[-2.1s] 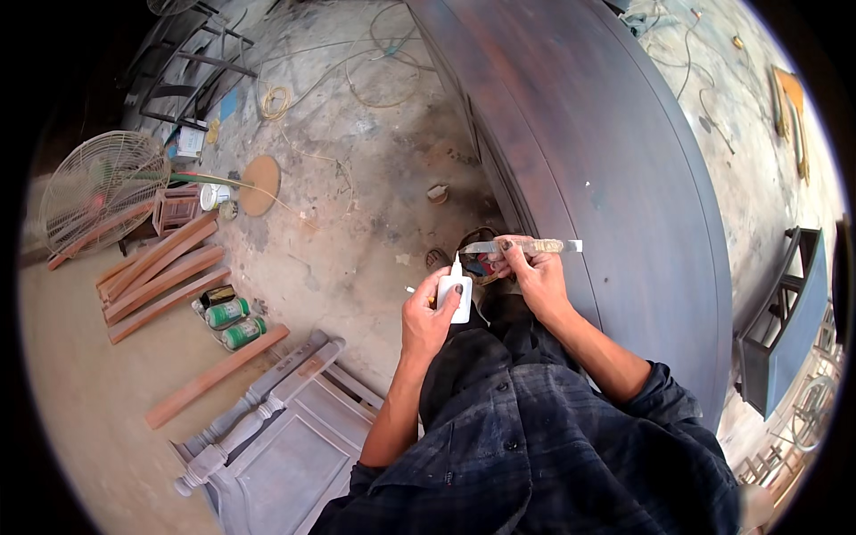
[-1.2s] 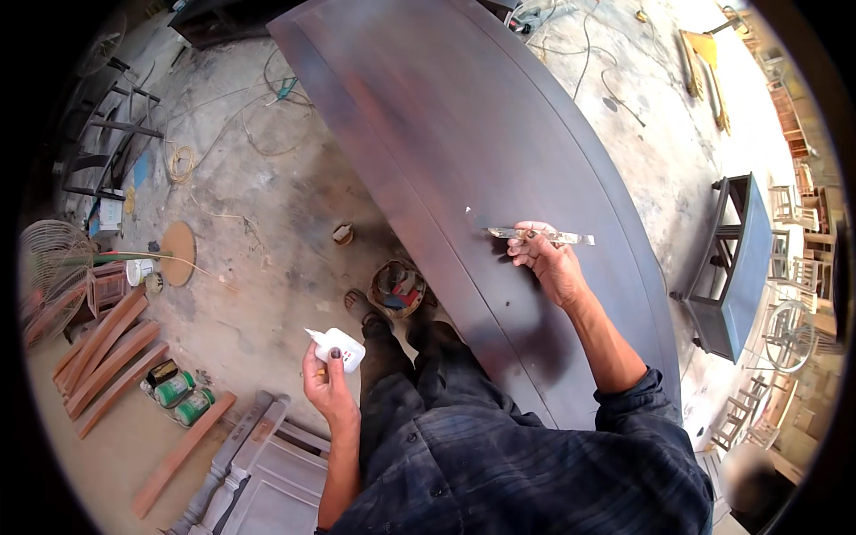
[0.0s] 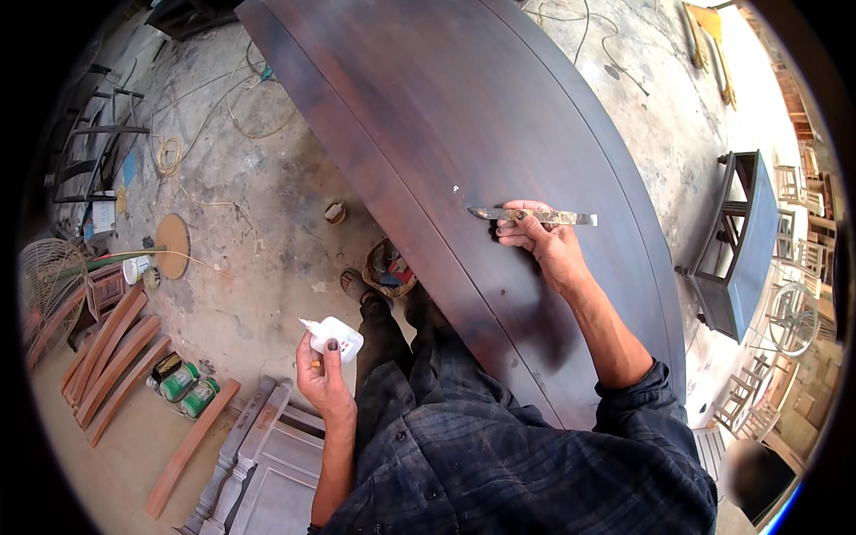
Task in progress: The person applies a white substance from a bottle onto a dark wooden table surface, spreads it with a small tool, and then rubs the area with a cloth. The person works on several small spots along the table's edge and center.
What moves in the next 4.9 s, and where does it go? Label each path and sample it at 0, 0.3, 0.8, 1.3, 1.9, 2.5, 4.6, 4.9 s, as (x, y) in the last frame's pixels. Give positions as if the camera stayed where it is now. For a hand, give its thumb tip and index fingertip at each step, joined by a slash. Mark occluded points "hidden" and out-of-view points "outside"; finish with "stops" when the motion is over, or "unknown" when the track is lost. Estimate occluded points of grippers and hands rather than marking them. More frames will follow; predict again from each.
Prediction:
small white glue bottle: (336, 338) (338, 339) (336, 340) (329, 327) (331, 329) (338, 334) (408, 387) (408, 386)
flat metal scraper knife: (534, 215) (535, 216) (542, 219) (584, 308) (580, 324) (576, 332) (564, 322) (563, 322)
cigarette: (314, 364) (317, 363) (316, 366) (304, 352) (305, 356) (314, 361) (378, 412) (378, 411)
left hand: (331, 342)/(313, 325) (332, 343)/(314, 325) (330, 344)/(313, 327) (322, 330)/(305, 308) (325, 335)/(305, 312) (330, 339)/(311, 316) (405, 395)/(386, 376) unknown
right hand: (523, 209)/(509, 204) (524, 210)/(510, 206) (529, 213)/(514, 207) (586, 307)/(566, 295) (575, 327)/(559, 321) (570, 338)/(554, 334) (553, 326)/(541, 318) (552, 327)/(540, 319)

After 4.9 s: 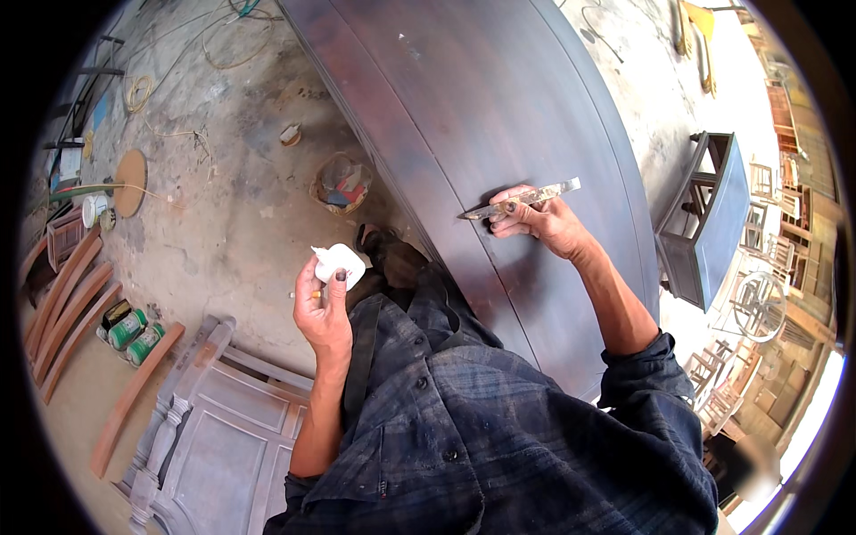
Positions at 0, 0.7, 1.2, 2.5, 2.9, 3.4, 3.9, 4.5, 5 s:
small white glue bottle: (340, 268) (341, 267) (339, 267) (332, 260) (331, 253) (333, 251) (335, 245) (341, 238) (376, 233)
flat metal scraper knife: (520, 201) (520, 200) (532, 197) (458, 193) (457, 203) (448, 191) (454, 204) (394, 222) (426, 219)
cigarette: (303, 298) (303, 296) hidden hidden hidden hidden (293, 271) (288, 262) (298, 262)
right hand: (508, 203)/(494, 200) (508, 204)/(493, 201) (531, 190)/(509, 199) (465, 205)/(453, 146) (467, 212)/(456, 153) (464, 205)/(451, 149) (466, 212)/(454, 157) (390, 248)/(382, 211) (394, 250)/(387, 218)

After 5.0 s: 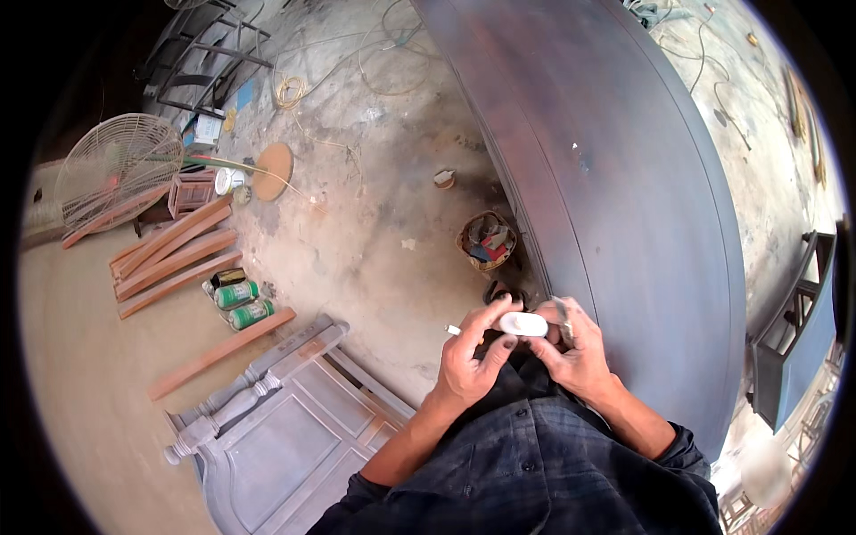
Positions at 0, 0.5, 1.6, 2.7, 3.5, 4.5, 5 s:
small white glue bottle: (523, 324) (574, 354) (593, 368) (595, 366) (591, 365) (575, 347) (524, 339)
flat metal scraper knife: (564, 322) (610, 362) (618, 381) (619, 381) (615, 377) (601, 353) (551, 330)
cigarette: (455, 330) (483, 286) (566, 243) (575, 245) (576, 247) (499, 260) (495, 313)
left hand: (503, 335)/(501, 297) (501, 302)/(521, 282) (556, 271)/(572, 257) (563, 249)/(566, 238) (564, 251)/(567, 241) (502, 282)/(500, 261) (507, 353)/(504, 315)
right hand: (532, 339)/(535, 314) (571, 362)/(582, 345) (585, 376)/(605, 361) (589, 375)/(607, 359) (585, 373)/(603, 360) (574, 360)/(587, 340) (537, 348)/(535, 327)

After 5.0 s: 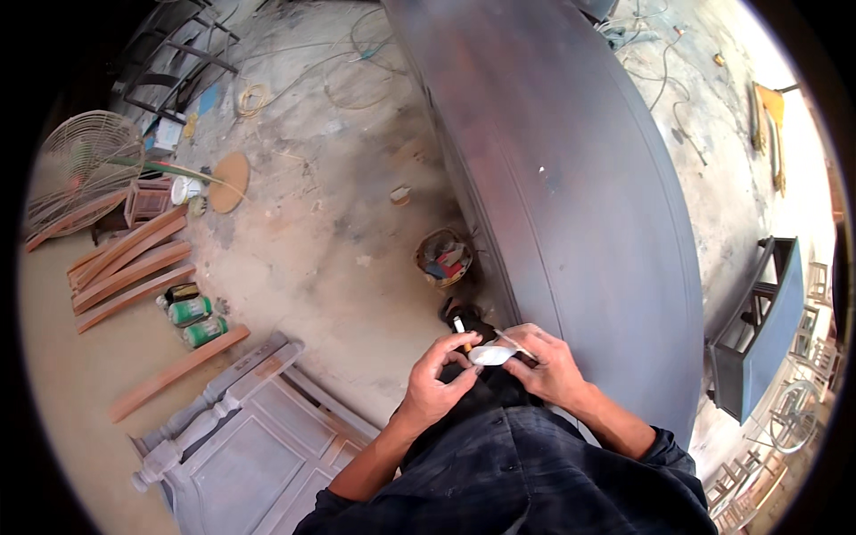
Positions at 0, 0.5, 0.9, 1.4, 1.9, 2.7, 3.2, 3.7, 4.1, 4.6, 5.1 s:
small white glue bottle: (492, 354) (447, 305) (366, 251) (384, 233) (396, 210) (399, 198) (399, 198) hidden hidden hidden hidden
flat metal scraper knife: (518, 345) (475, 297) (531, 232) (486, 271) (525, 319) (531, 327) (478, 266) (493, 284) (606, 350) (570, 391) (567, 346)
cigarette: (461, 330) (421, 282) (342, 243) hidden hidden hidden hidden (387, 142) (406, 145) (406, 131) (402, 129)
left hand: (475, 368)/(471, 333) (437, 323)/(423, 289) (367, 261)/(349, 242) (388, 237)/(379, 224) (398, 219)/(392, 207) (384, 222)/(371, 212) (343, 248)/(347, 247) (407, 126)/(385, 135) (441, 121)/(418, 138) (444, 116)/(412, 126) (440, 117)/(405, 124)
right hand: (505, 362)/(502, 343) (465, 315)/(460, 295) (505, 222)/(488, 224) (484, 274)/(469, 257) (525, 327)/(508, 317) (521, 341)/(514, 327) (478, 275)/(466, 253) (488, 264)/(453, 275) (602, 352)/(599, 336) (560, 390)/(569, 358) (556, 352)/(559, 321)

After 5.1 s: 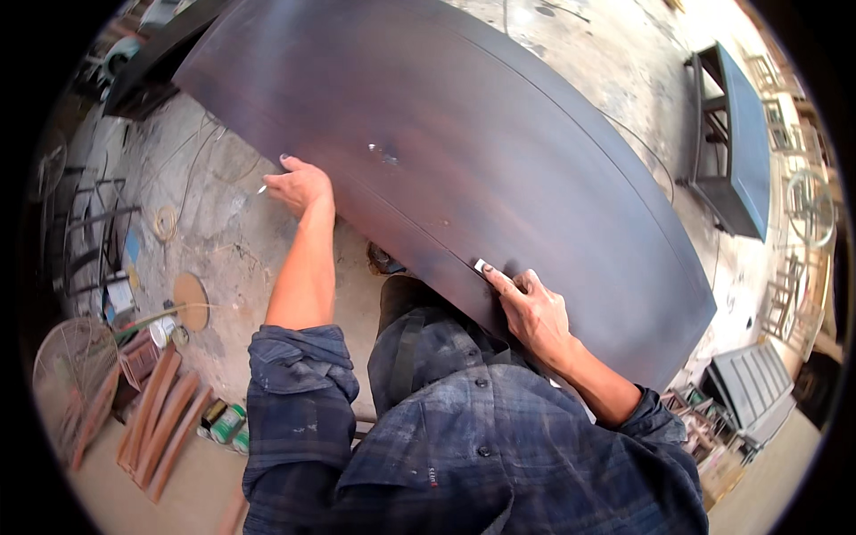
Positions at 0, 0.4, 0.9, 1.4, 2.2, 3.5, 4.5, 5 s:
flat metal scraper knife: (512, 286) (494, 247) stops
right hand: (506, 297)/(488, 270) (492, 258)/(467, 237) stops

